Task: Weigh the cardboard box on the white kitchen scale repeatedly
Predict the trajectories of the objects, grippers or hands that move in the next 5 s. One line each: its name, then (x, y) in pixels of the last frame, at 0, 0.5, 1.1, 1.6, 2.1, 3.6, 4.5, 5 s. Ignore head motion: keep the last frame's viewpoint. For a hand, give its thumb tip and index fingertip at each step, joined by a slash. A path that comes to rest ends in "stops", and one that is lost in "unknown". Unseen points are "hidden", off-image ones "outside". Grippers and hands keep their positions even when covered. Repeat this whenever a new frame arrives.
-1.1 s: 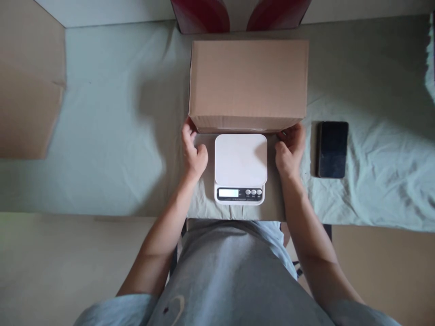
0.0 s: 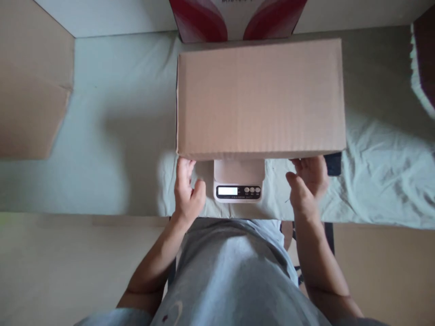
brown cardboard box: (260, 101) (249, 133) (251, 132) (252, 132) (270, 70) (246, 89) (252, 130) (254, 130)
left hand: (202, 179)/(198, 152) (198, 192)/(192, 166) (192, 171)/(183, 155) (188, 183)/(173, 162) (207, 153)/(189, 120) (201, 147)/(194, 124) (199, 188)/(197, 166) (189, 181)/(179, 156)
right hand: (287, 173)/(297, 152) (277, 188)/(283, 176) (277, 174)/(280, 183) (289, 181)/(296, 170) (299, 155)/(314, 129) (270, 152)/(276, 121) (278, 191)/(285, 172) (283, 181)/(288, 182)

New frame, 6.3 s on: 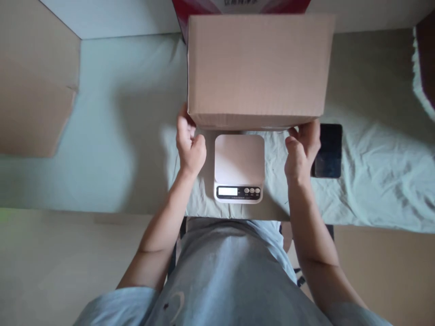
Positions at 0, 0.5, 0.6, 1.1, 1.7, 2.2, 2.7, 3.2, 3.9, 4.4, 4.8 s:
brown cardboard box: (258, 71) (247, 92) (248, 92) (247, 91) (254, 78) (266, 114) (248, 136) (249, 141) (252, 132) (255, 131) (267, 57)
left hand: (204, 131)/(193, 107) (203, 136)/(190, 114) (202, 138)/(191, 116) (201, 144)/(194, 120) (200, 141)/(198, 118) (197, 185)/(199, 161) (190, 187)/(183, 163) (191, 184)/(189, 163) (190, 188)/(183, 165) (202, 188)/(197, 168) (202, 145)/(190, 116)
right hand: (287, 139)/(296, 116) (275, 144)/(283, 123) (274, 145)/(282, 124) (276, 144)/(281, 127) (278, 142)/(287, 117) (289, 185)/(301, 166) (283, 191)/(289, 175) (285, 183)/(293, 169) (295, 185)/(311, 166) (286, 183)/(296, 173) (289, 146)/(306, 121)

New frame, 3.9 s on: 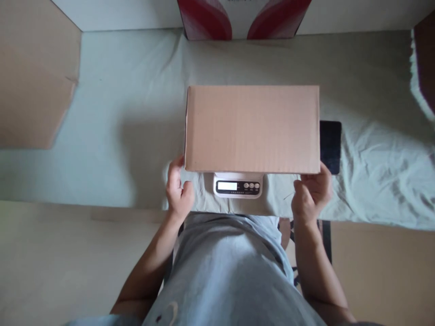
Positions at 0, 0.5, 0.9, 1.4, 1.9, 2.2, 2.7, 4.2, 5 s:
brown cardboard box: (252, 129) (255, 126) (271, 49) (248, 87) (248, 88) (248, 88) (267, 56) (250, 140) (261, 64)
left hand: (189, 183)/(183, 158) (202, 182)/(197, 161) (203, 138)/(192, 107) (205, 139)/(198, 116) (202, 145)/(196, 122) (203, 144)/(195, 121) (205, 144)/(201, 111) (194, 188)/(184, 160) (207, 131)/(202, 103)
right hand: (294, 180)/(311, 161) (285, 178)/(295, 168) (290, 140)/(307, 115) (274, 141)/(284, 118) (274, 146)/(282, 123) (272, 146)/(287, 118) (284, 142)/(301, 112) (286, 186)/(295, 172) (287, 134)/(299, 110)

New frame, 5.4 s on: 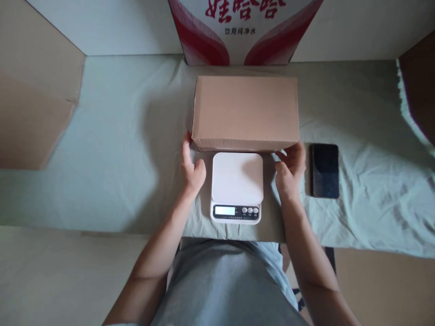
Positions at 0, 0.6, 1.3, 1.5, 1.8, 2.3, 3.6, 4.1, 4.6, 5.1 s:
brown cardboard box: (246, 113) (246, 113) (248, 106) (265, 87) (260, 130) (245, 156) (246, 161) (258, 108) (247, 116) (247, 113)
left hand: (200, 162)/(190, 135) (199, 164)/(191, 138) (199, 162)/(196, 140) (197, 165)/(194, 138) (190, 196)/(185, 172) (190, 210)/(186, 189) (195, 219)/(177, 191) (210, 164)/(191, 130) (212, 156)/(196, 132) (205, 158)/(194, 140)
right hand: (275, 163)/(287, 141) (276, 166)/(278, 148) (275, 164)/(277, 146) (286, 166)/(295, 148) (290, 200)/(294, 191) (280, 213)/(280, 202) (293, 215)/(307, 192) (292, 172)/(308, 145) (278, 164)/(288, 141) (273, 167)/(277, 148)

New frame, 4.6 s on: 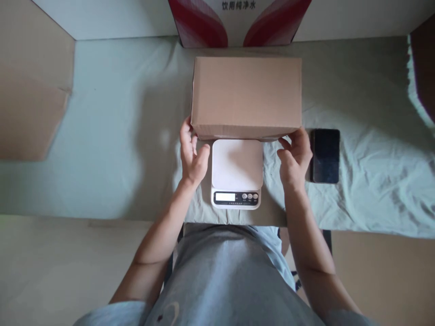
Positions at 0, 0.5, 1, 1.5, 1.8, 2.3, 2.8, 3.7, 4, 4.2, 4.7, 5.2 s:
brown cardboard box: (247, 98) (247, 97) (247, 91) (258, 117) (249, 143) (248, 147) (247, 147) (256, 85) (245, 97) stops
left hand: (211, 141)/(194, 117) (204, 146)/(193, 128) (208, 141)/(197, 113) (200, 185)/(196, 157) (197, 196)/(185, 168) (192, 188)/(178, 164) (192, 193)/(176, 168) (207, 151)/(189, 108) (206, 149)/(190, 112) (204, 153)/(187, 123) (204, 157)/(195, 133) (203, 157)/(193, 132)
right hand: (278, 149)/(289, 125) (274, 153)/(278, 133) (273, 145)/(281, 122) (288, 186)/(299, 168) (280, 200)/(287, 184) (283, 189)/(294, 172) (295, 194)/(312, 175) (283, 147)/(294, 124) (274, 149)/(280, 127) (275, 150)/(286, 129) (273, 155)/(280, 132) (273, 154)/(284, 132)

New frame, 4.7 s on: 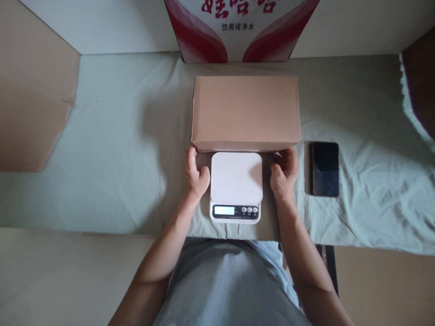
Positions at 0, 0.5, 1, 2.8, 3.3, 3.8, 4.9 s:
brown cardboard box: (246, 113) (247, 113) (247, 112) (251, 159) (256, 160) (257, 102) (245, 112)
left hand: (203, 168)/(194, 145) (202, 168)/(192, 144) (202, 168)/(193, 144) (193, 202)/(183, 185) (193, 217)/(184, 185) (192, 147)/(189, 124) (195, 153)/(198, 144)
right hand: (272, 168)/(279, 146) (273, 167)/(283, 145) (272, 168)/(280, 145) (274, 203)/(278, 199) (299, 220)/(308, 192) (290, 161)/(297, 137) (268, 166)/(272, 148)

